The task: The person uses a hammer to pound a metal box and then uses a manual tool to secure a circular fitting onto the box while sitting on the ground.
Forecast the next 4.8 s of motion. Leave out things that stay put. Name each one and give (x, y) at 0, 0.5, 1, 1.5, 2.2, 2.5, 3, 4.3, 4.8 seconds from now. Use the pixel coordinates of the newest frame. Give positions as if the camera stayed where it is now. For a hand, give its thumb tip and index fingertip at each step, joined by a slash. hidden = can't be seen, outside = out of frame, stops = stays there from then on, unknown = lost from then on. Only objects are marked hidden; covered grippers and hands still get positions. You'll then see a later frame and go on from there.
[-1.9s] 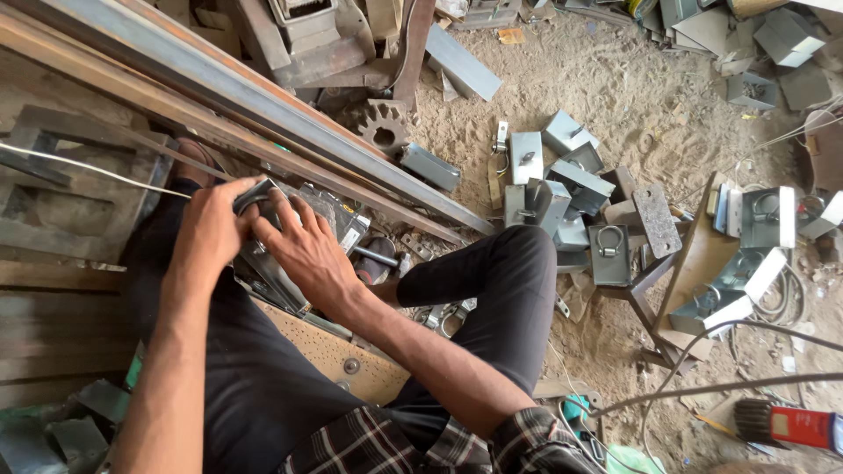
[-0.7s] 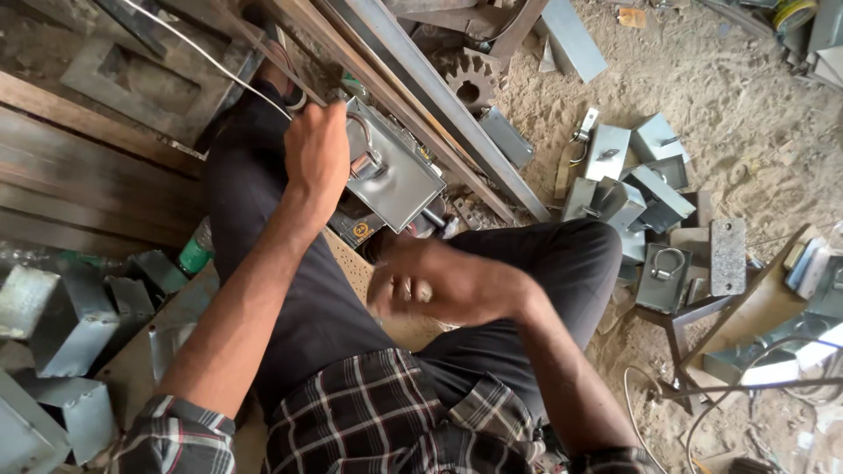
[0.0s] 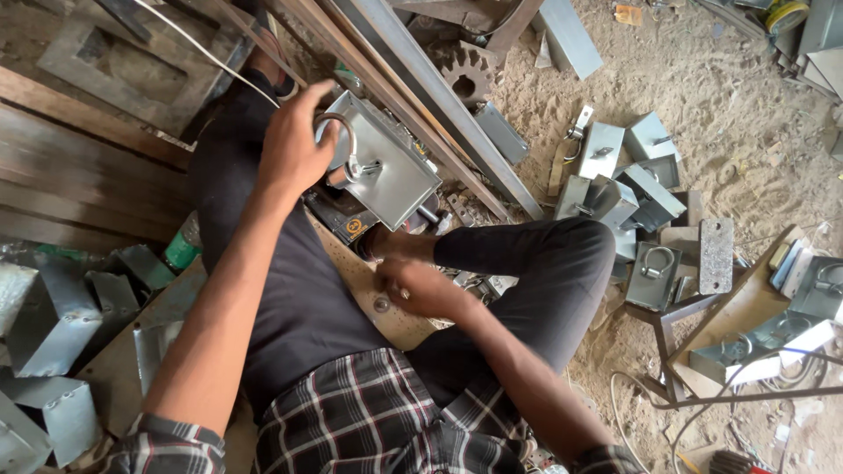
open shiny metal box: (381, 163) (382, 161) (394, 156) (393, 161) (380, 179) stops
metal ring fitting with cylinder: (339, 150) (342, 156) (359, 147) (360, 154) (344, 162) (348, 165) stops
steel-handled hammer: (428, 215) (428, 215) (428, 215) (450, 219) (425, 221) (425, 216) (421, 213) stops
left hand: (341, 117)/(328, 76) (354, 176)/(322, 113) (380, 171)/(360, 111) (383, 174)/(359, 110) (377, 175)/(336, 119) (372, 184)/(341, 131) (373, 187)/(347, 134) stops
right hand: (390, 293)/(382, 282) (403, 203)/(401, 203) (397, 193)/(394, 192) (415, 198)/(414, 196) (413, 236)/(417, 205) (428, 248)/(427, 206) (427, 242)/(423, 211) (428, 231)/(424, 211) (423, 236)/(422, 215)

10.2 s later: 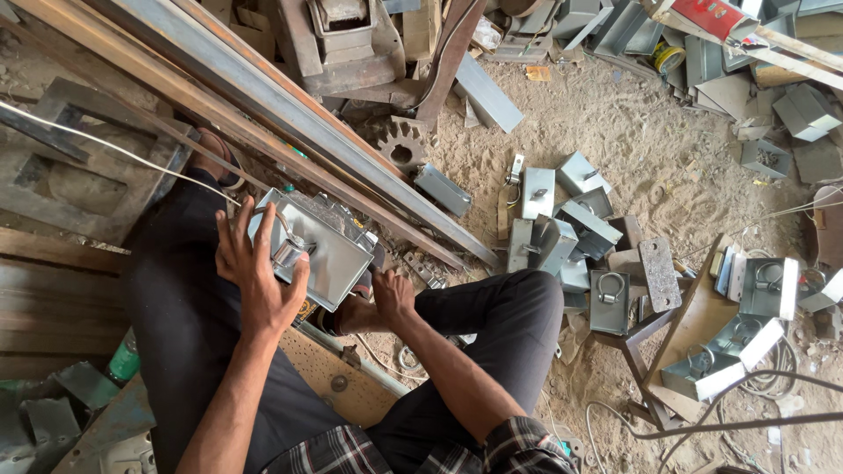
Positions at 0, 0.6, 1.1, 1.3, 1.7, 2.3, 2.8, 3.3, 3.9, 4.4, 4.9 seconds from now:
steel-handled hammer: (374, 269) (384, 259) (438, 240) (453, 218) (455, 176) (400, 190) (385, 219) (374, 218) (375, 210) (338, 251) (346, 244)
left hand: (307, 255)/(269, 208) (310, 252)/(275, 201) (307, 255)/(288, 202) (308, 255)/(289, 204) (308, 258)/(282, 206) (308, 252)/(286, 246) (306, 254)/(283, 243) (309, 254)/(290, 244) (305, 249)/(285, 241) (313, 253)/(288, 229) (311, 251)/(293, 245)
right hand: (386, 285)/(382, 269) (400, 275)/(406, 273) (452, 266)/(454, 269) (466, 252)/(468, 253) (453, 231)/(443, 236) (415, 253)/(411, 266) (404, 275)/(405, 284) (400, 276)/(398, 283) (404, 268)/(405, 269) (375, 296)/(379, 293) (377, 301)/(387, 273)

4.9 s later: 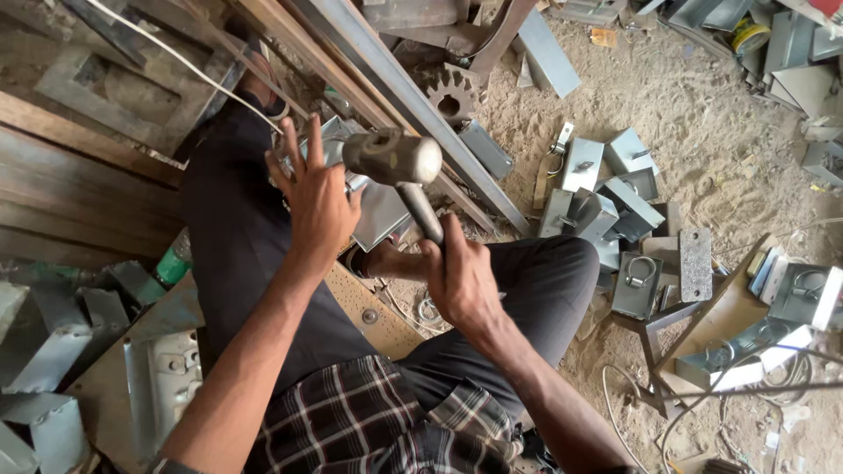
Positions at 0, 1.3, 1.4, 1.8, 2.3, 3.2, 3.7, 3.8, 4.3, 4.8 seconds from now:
open shiny metal box: (358, 191) (357, 184) (357, 182) (366, 177) (361, 178) (360, 168) (348, 178) (352, 184) (357, 189) (365, 189)
metal ring fitting with cylinder: (342, 171) (343, 167) (345, 166) (353, 160) (347, 160) (345, 152) (333, 165) (335, 184) (357, 185) (350, 181)
steel-handled hammer: (406, 183) (422, 152) (449, 159) (489, 104) (497, 124) (498, 103) (384, 143) (392, 201) (374, 200) (441, 185)
left hand: (363, 190)/(347, 181) (356, 187)/(342, 180) (357, 189)/(343, 183) (360, 190)/(349, 181) (357, 189)/(346, 181) (357, 181)/(346, 173) (352, 184)/(336, 173) (353, 190)/(334, 161) (361, 203)/(346, 171) (381, 205)/(331, 149)
right hand: (429, 244)/(441, 218) (448, 221)/(461, 219) (453, 231)/(467, 216) (486, 212)/(490, 205) (476, 220)/(483, 203) (482, 214)/(510, 182) (413, 227)/(427, 213) (405, 248)/(427, 233) (415, 265)/(430, 250) (445, 236)/(452, 223)

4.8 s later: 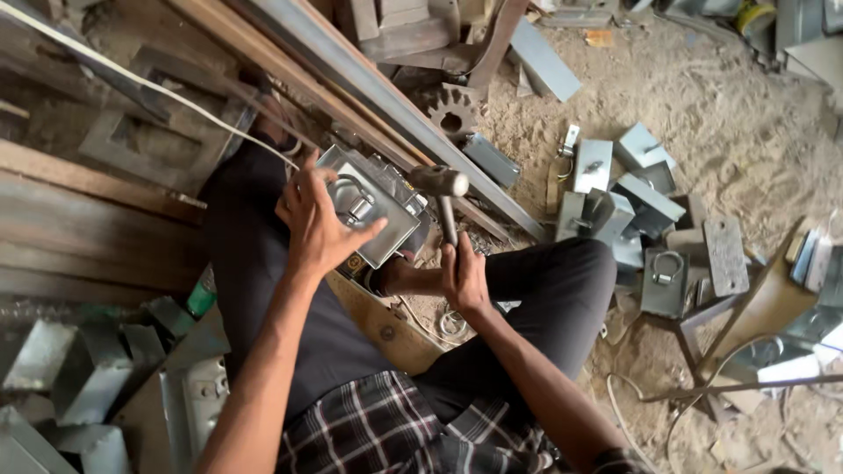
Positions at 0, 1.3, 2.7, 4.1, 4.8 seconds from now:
open shiny metal box: (365, 208) (356, 192) stops
steel-handled hammer: (443, 199) (414, 169) (383, 221) (414, 198) (415, 198)
left hand: (382, 222)/(331, 173) (370, 233)/(294, 164) (370, 238)/(292, 181) (342, 206)/(329, 208) (356, 235)/(348, 224)
right hand: (449, 248)/(455, 235) (435, 227)/(436, 229) (414, 258)/(420, 264) (427, 240)/(440, 243) (427, 241)/(441, 245)

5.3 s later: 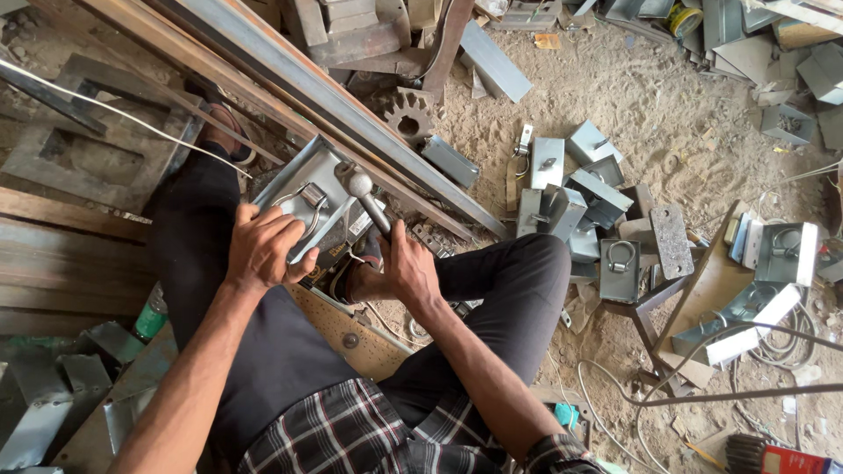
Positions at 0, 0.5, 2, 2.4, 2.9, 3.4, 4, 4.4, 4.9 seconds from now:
steel-handled hammer: (365, 198) (366, 197) (327, 184) (347, 182) (359, 200) stops
right hand: (382, 238)/(395, 240) (378, 232)/(394, 233) (361, 238)/(381, 231) (376, 230)/(395, 231) stops

